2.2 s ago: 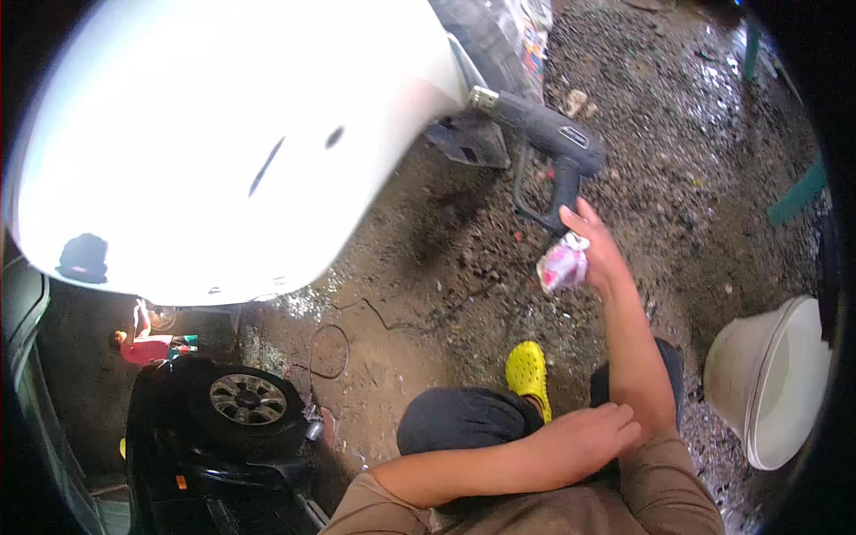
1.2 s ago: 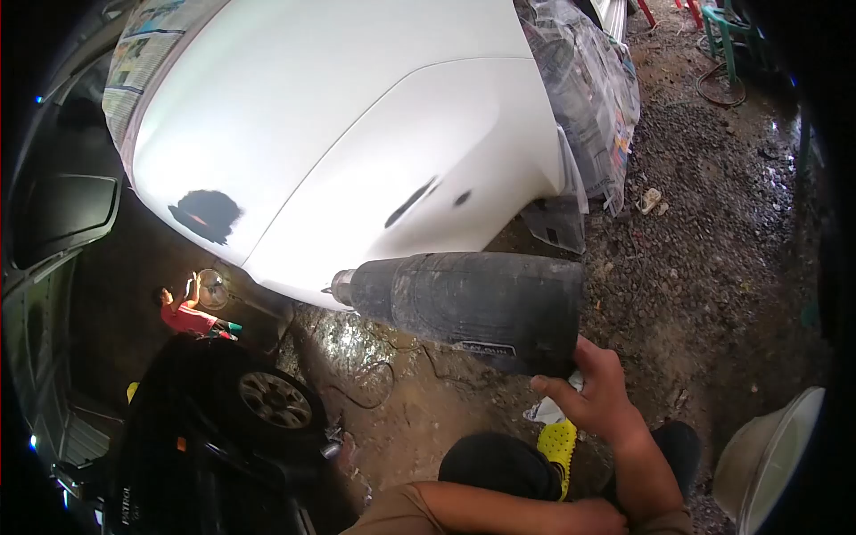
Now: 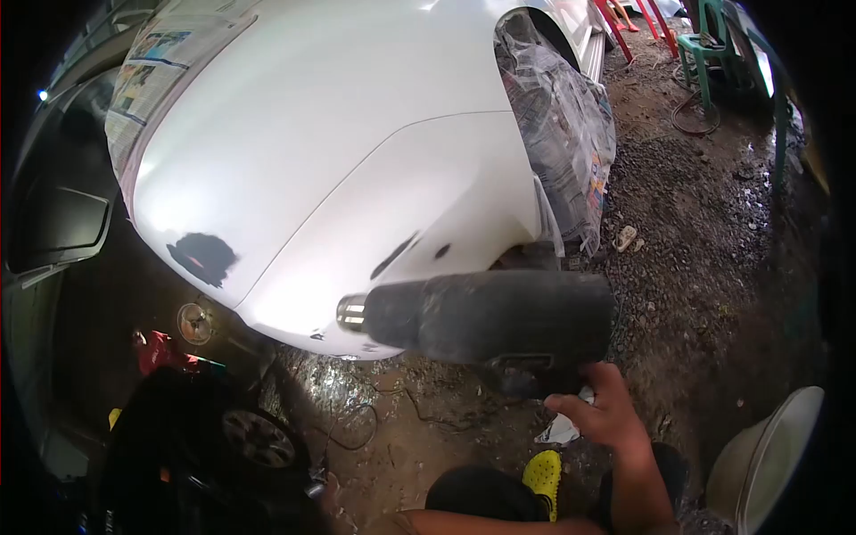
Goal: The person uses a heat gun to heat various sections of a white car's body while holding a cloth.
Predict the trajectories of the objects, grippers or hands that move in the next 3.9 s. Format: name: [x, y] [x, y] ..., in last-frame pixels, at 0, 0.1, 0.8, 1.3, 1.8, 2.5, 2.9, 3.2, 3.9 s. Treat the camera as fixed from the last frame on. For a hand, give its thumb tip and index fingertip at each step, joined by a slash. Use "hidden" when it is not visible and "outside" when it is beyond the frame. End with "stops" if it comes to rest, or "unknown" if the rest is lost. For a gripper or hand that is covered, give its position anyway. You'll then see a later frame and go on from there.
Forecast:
black heat gun: [492, 321] [486, 321] [622, 229] [606, 230] [621, 238] [558, 88] [564, 36] [606, 92] [606, 116]
crumpled white and pink cloth: [564, 425] [565, 425] [599, 379] [602, 375] [614, 369] [555, 186] [591, 83] [673, 111] [664, 119]
left hand: outside outside outside outside outside outside [491, 472]/[540, 433] [745, 294]/[727, 289] [762, 211]/[748, 218]
right hand: [550, 405]/[553, 359] [552, 400]/[555, 364] [616, 318]/[617, 299] [613, 316]/[608, 296] [626, 304]/[626, 302] [553, 106]/[587, 143] [569, 30]/[605, 72] [640, 79]/[652, 121] [640, 109]/[638, 133]

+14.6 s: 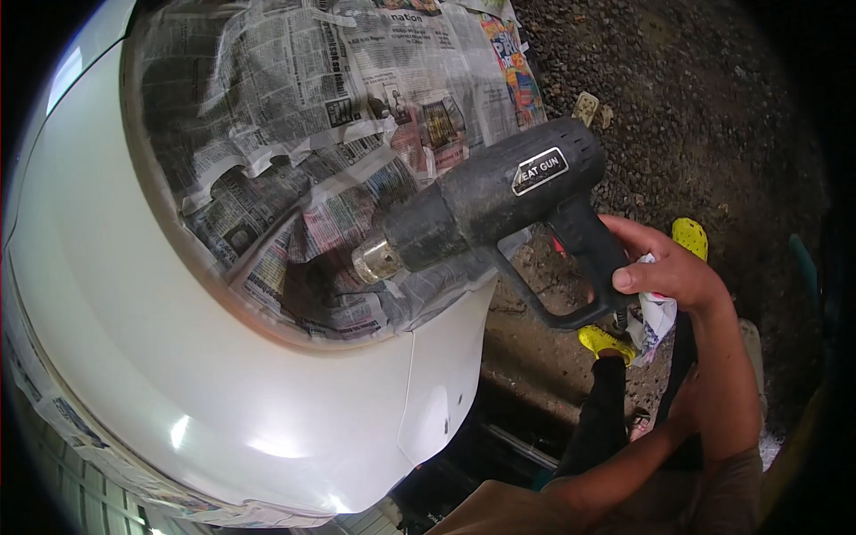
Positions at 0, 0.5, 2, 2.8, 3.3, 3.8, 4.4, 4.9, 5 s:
black heat gun: [506, 198] [523, 206] [604, 245] [513, 451] [522, 431] [535, 394] [526, 387] stops
crumpled white and pink cloth: [653, 321] [661, 318] [642, 344] [625, 423] [613, 458] [620, 447] [660, 425] [636, 441] [626, 445]
left hand: [716, 399]/[719, 368] [718, 397]/[721, 366] [675, 435]/[684, 412] [533, 472]/[533, 455] [532, 446]/[539, 440] [542, 404]/[548, 402] [530, 395]/[536, 390] [530, 394]/[538, 388] [534, 397]/[544, 392]
right hand: [621, 284]/[582, 228] [630, 285]/[594, 233] [627, 306]/[632, 281] [539, 488]/[539, 473] [600, 442]/[605, 441] [613, 428]/[617, 437] [648, 398]/[656, 410] [629, 416]/[633, 426] [621, 422]/[623, 432]

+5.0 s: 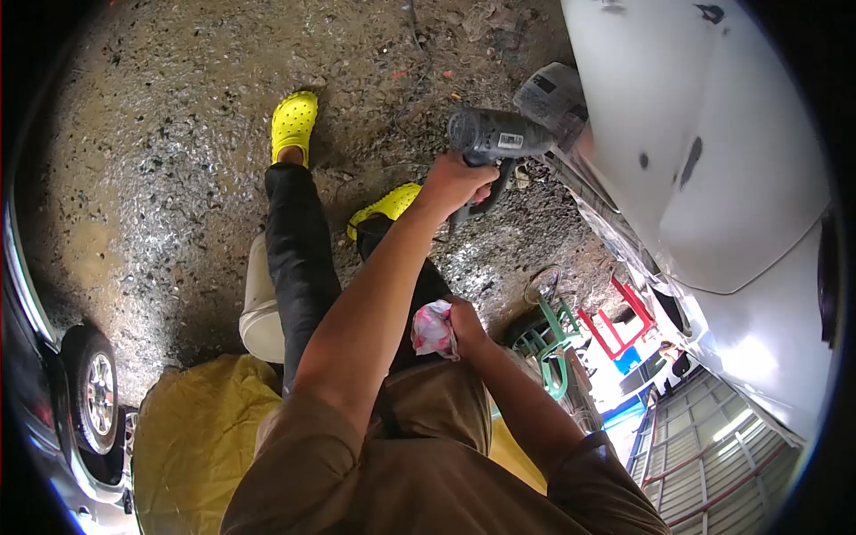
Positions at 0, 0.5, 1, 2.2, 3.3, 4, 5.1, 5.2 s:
black heat gun: [499, 136] [526, 203] [558, 327] hidden hidden hidden hidden hidden
crumpled white and pink cloth: [435, 329] [439, 325] [477, 339] [469, 404] [354, 415] hidden hidden hidden
left hand: [497, 173]/[486, 178] [511, 236]/[498, 205] [513, 365]/[519, 319] unknown
right hand: [441, 299]/[425, 308] [444, 296]/[426, 302] [492, 316]/[481, 310] [493, 384]/[489, 376] [358, 403]/[361, 393] [266, 425]/[262, 416] [199, 478]/[209, 465] [201, 470]/[210, 457]

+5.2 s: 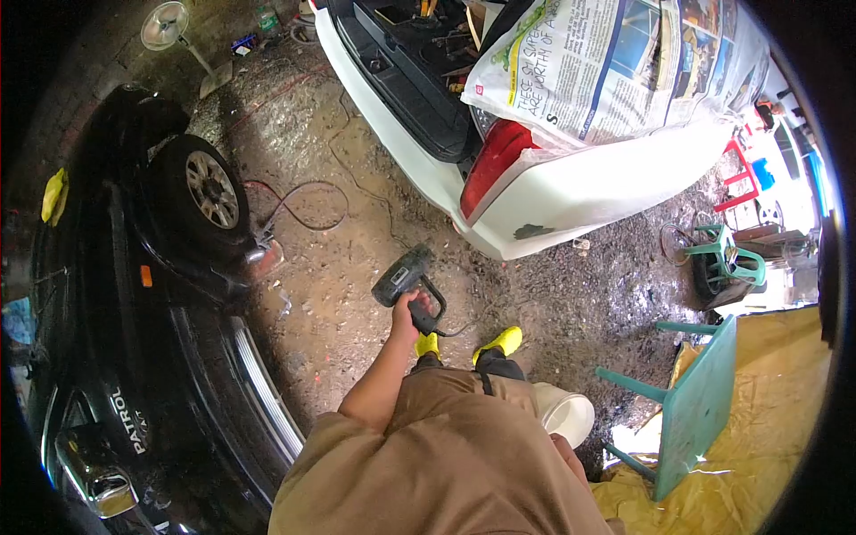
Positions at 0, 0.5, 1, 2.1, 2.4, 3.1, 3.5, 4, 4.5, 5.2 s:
black heat gun: [403, 276] [402, 260] [405, 279] [439, 301] [436, 303] [393, 270] [404, 274] [390, 244] [381, 266] [408, 278]
crumpled white and pink cloth: hidden hidden hidden hidden hidden hidden hidden hidden [549, 418] [469, 344]
left hand: [415, 294]/[417, 291] [415, 286]/[417, 279] [416, 298]/[419, 296] [442, 329]/[443, 322] [440, 331]/[441, 326] [409, 289]/[409, 285] [416, 296]/[417, 292] [409, 263]/[409, 258] [394, 285]/[395, 281] [408, 301]/[403, 293]
right hand: [540, 442]/[543, 440] [541, 434]/[541, 433] [540, 440]/[539, 436] [539, 435]/[539, 433] [536, 434]/[537, 434] [537, 437]/[535, 436] [537, 437]/[536, 434] [539, 431]/[537, 427] [542, 408]/[547, 396] [475, 352]/[468, 346]

